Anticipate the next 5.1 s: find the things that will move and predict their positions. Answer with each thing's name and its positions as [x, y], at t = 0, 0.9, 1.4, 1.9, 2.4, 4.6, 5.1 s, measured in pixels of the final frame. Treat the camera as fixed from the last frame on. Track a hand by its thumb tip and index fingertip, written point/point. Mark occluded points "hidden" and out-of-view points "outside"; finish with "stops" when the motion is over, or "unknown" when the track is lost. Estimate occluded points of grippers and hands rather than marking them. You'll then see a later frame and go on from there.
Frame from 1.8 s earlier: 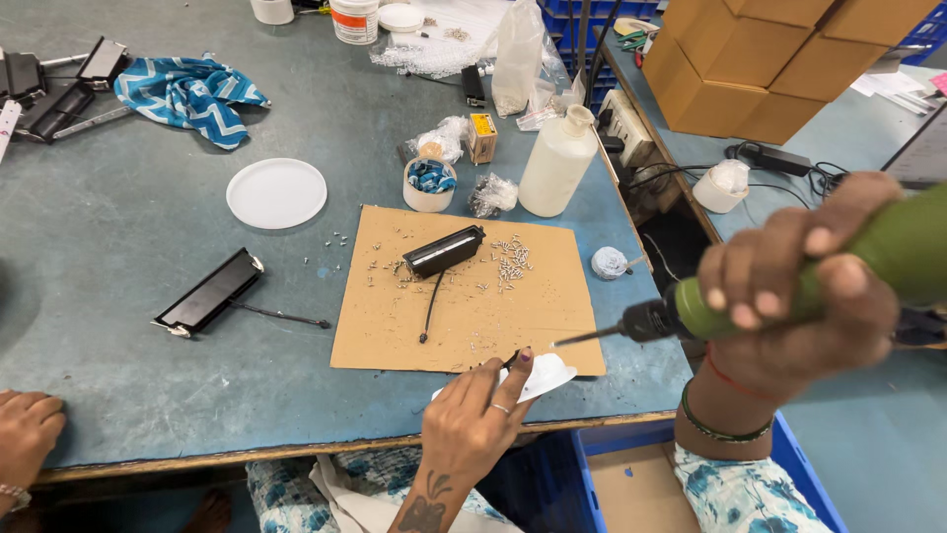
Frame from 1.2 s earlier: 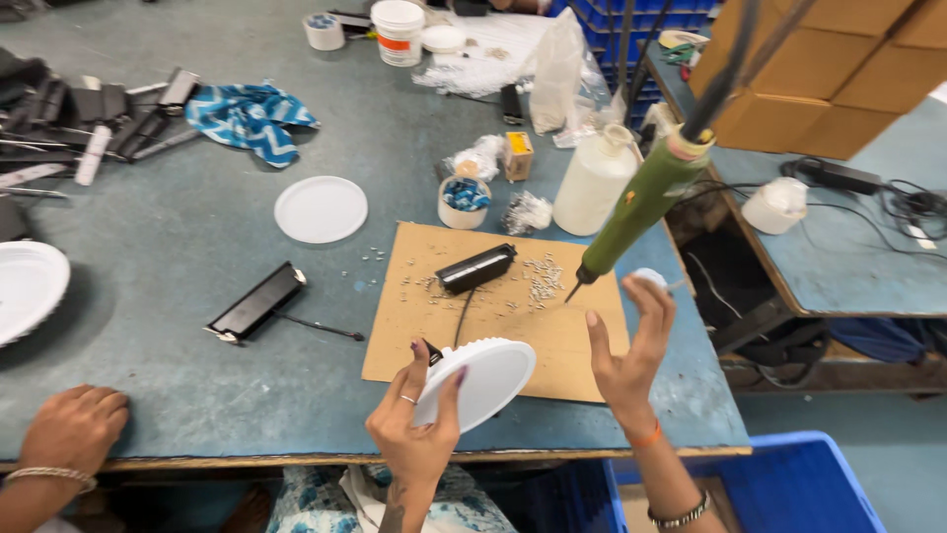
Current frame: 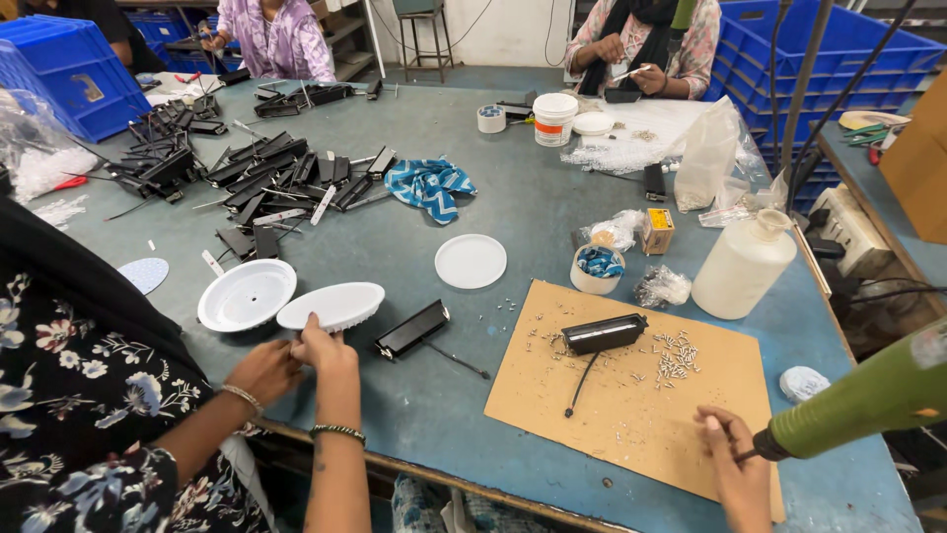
green electric screwdriver: [873, 397] [873, 397] [873, 397] [873, 397] [873, 397] [812, 407] [845, 419]
white round ribbed light housing: [331, 308] [369, 248] [292, 290] [356, 248] [408, 223] stops
white round diffuser disc: [330, 301] [389, 273] [397, 296] [397, 296] [397, 296] hidden hidden
left hand: [313, 315]/[299, 315] [376, 276]/[362, 237] [363, 274]/[335, 256] [373, 279]/[353, 253] [560, 356]/[548, 323] [570, 377]/[567, 369] [543, 389]/[545, 388]
right hand: [709, 417]/[701, 405] [698, 427]/[690, 422] [724, 429]/[754, 419] [729, 453]/[714, 428] [688, 441]/[675, 454] [819, 373]/[820, 311] [816, 348]/[814, 297]

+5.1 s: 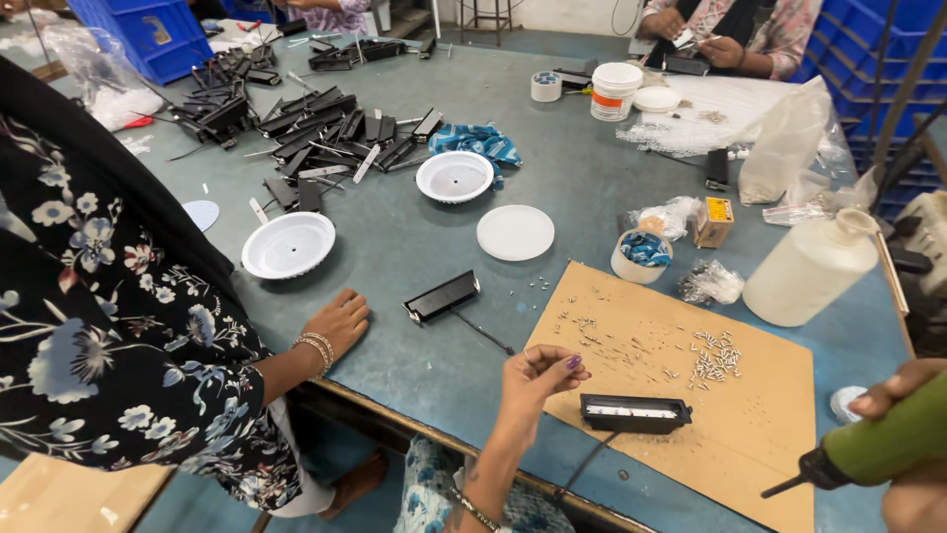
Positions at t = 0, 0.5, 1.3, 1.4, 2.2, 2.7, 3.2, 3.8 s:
green electric screwdriver: [895, 441] [933, 441] outside outside outside outside outside outside
left hand: [568, 359]/[570, 358] [555, 377]/[554, 371] [624, 483]/[627, 465] [626, 480]/[628, 466] [658, 488]/[642, 426] [661, 490]/[641, 419] [679, 490]/[663, 424] [634, 435]/[624, 399]

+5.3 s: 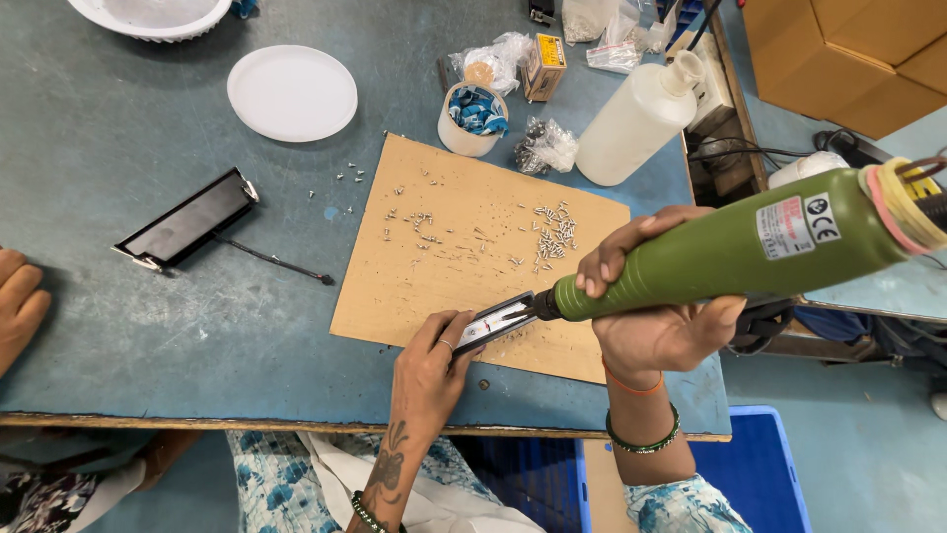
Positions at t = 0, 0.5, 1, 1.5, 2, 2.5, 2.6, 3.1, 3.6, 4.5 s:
green electric screwdriver: [725, 252] [740, 252] [824, 302] [713, 290] [698, 279] [683, 277] [681, 280] [680, 277] [685, 295] [689, 302]
right hand: [749, 312]/[651, 241] [763, 315]/[667, 239] [866, 379]/[732, 283] [732, 360]/[625, 271] [715, 347]/[613, 263] [721, 353]/[596, 264] [722, 356]/[596, 267] [730, 355]/[600, 260] [742, 376]/[595, 280] [733, 380]/[597, 277]

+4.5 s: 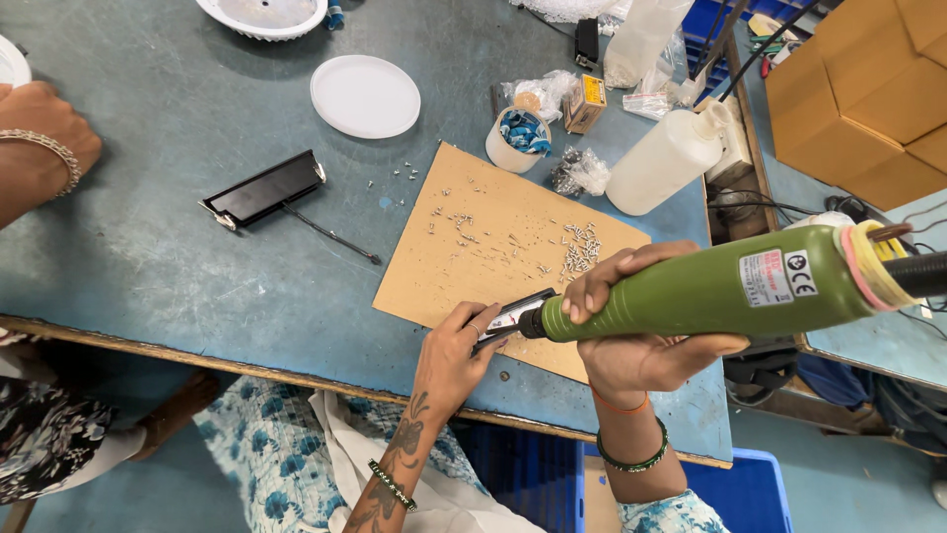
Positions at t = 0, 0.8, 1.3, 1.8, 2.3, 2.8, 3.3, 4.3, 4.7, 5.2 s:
green electric screwdriver: [718, 289] [712, 286] [683, 289] [689, 290] [732, 287] [797, 314] [817, 324] [800, 325] stops
left hand: [503, 340]/[498, 305] [501, 341]/[498, 306] [501, 340]/[496, 305] [500, 340]/[496, 305] [502, 339]/[493, 304] [491, 322]/[494, 317] [493, 308]/[488, 303] [477, 331]/[486, 330] stops
right hand: [754, 351]/[635, 268] [748, 348]/[628, 272] [713, 350]/[615, 269] [721, 354]/[619, 275] [769, 354]/[650, 270] [835, 383]/[717, 289] [846, 388]/[732, 297] [832, 387]/[727, 300] stops

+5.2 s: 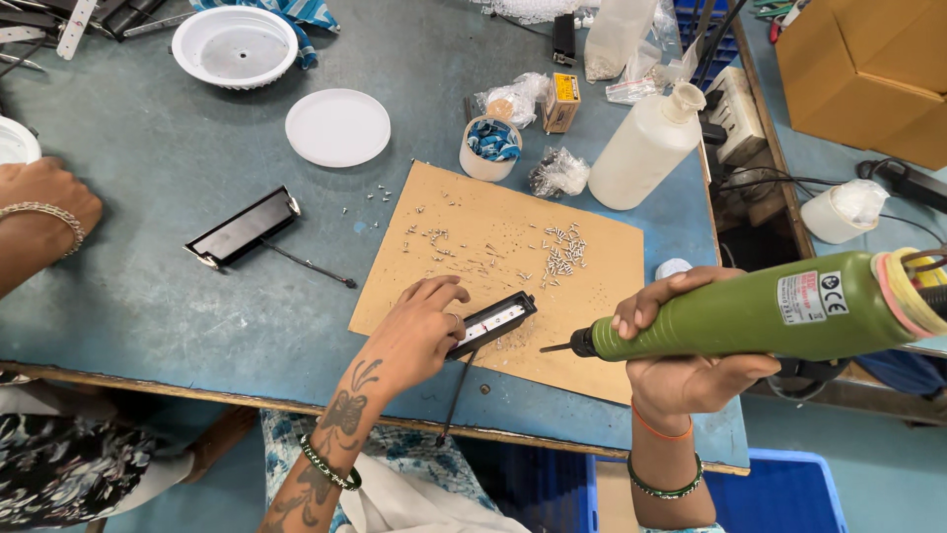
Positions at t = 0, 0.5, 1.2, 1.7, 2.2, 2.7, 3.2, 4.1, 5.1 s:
green electric screwdriver: [752, 314] [741, 317] [741, 321] [763, 329] [656, 341] [757, 364] [744, 361] [790, 314] [729, 306]
black rectangular LED housing with cable: [490, 324] [490, 324] [490, 324] [490, 324] [490, 324] [490, 324] [490, 324] [514, 338] [524, 356]
left hand: [448, 343]/[457, 340] [452, 320]/[446, 315] [427, 261]/[425, 254] [448, 292]/[443, 286] [455, 394]/[436, 373] [480, 399]/[457, 384] [478, 401]/[455, 386] [504, 356]/[488, 311] [520, 371]/[504, 319]
right hand: [782, 374]/[682, 295] [765, 374]/[672, 296] [755, 376]/[676, 298] [794, 389]/[680, 303] [731, 346]/[635, 308] [845, 456]/[670, 337] [839, 447]/[664, 332] [861, 395]/[714, 294] [738, 368]/[655, 286]

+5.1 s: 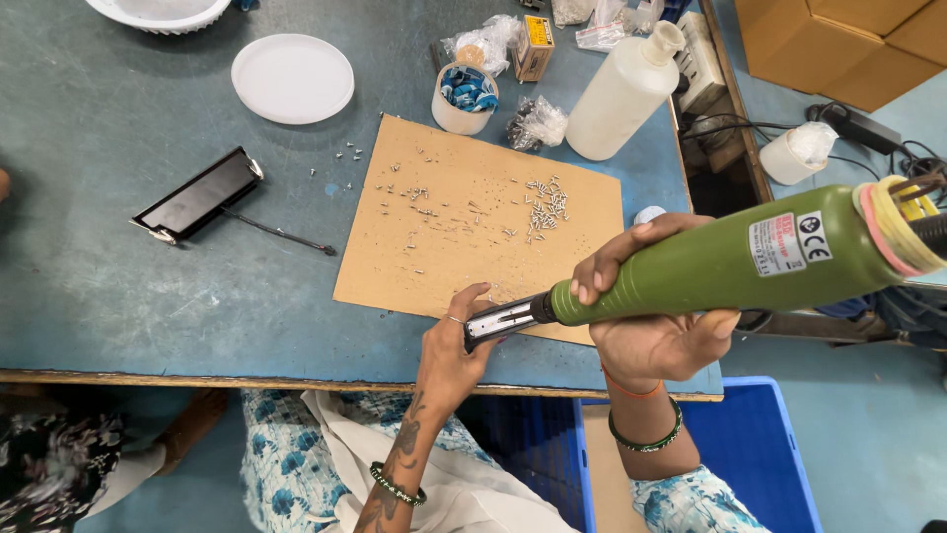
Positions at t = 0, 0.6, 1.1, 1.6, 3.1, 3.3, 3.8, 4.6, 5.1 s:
green electric screwdriver: [728, 261] [684, 268] [668, 252] [674, 237] [648, 202] [642, 203] [765, 246] [786, 257] [657, 257]
left hand: [502, 333]/[484, 282] [501, 332]/[485, 285] [499, 332]/[480, 285] [502, 329]/[483, 285] [501, 328]/[482, 287] [502, 326]/[482, 286] [505, 339]/[480, 282] [419, 226]/[414, 221] [410, 220]/[403, 216]
right hand: [741, 323]/[649, 242] [689, 326]/[608, 246] [685, 311]/[601, 229] [683, 293]/[609, 217] [658, 259]/[578, 218] [659, 255]/[576, 216] [859, 310]/[705, 236] [860, 329]/[723, 245] [670, 258]/[666, 251]

